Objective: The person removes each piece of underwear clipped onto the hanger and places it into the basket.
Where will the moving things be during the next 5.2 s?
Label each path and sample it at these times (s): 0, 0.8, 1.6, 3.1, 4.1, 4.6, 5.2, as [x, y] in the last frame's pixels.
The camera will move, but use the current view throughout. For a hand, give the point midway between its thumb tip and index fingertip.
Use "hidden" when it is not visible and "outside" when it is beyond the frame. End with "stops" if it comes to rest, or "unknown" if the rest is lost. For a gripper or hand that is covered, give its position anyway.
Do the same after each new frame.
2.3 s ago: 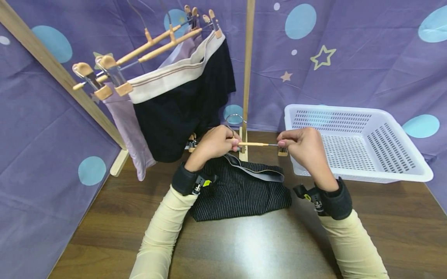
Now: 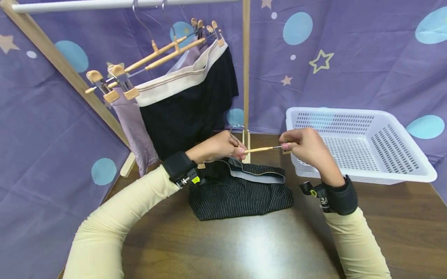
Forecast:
wooden clip hanger: [244, 153] [246, 164] [248, 172] hidden [249, 159] stops
left hand: [240, 153] [242, 167] [247, 180] unknown
right hand: [277, 144] [275, 144] [270, 140] [263, 148] [214, 198] [214, 198] [218, 200]

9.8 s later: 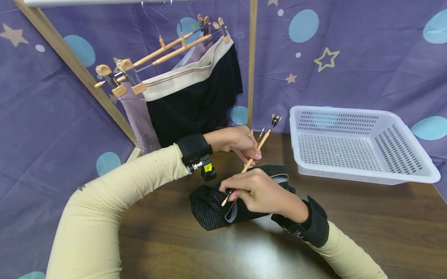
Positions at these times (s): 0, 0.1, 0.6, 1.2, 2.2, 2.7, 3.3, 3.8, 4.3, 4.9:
black pinstriped underwear: [239, 208] [239, 208] [239, 208] [239, 208] [239, 208] [239, 208] [238, 203] [239, 203] [244, 202] [275, 185]
wooden clip hanger: [254, 154] [254, 154] [253, 153] [253, 145] [237, 133] [239, 143] [235, 151] [237, 157] stops
left hand: [254, 159] [255, 159] [254, 155] [254, 149] [240, 134] [239, 146] [235, 155] [238, 161] stops
right hand: [220, 193] [219, 194] [219, 192] [225, 191] [253, 169] [237, 184] [232, 188] [234, 189] [239, 190] [274, 163]

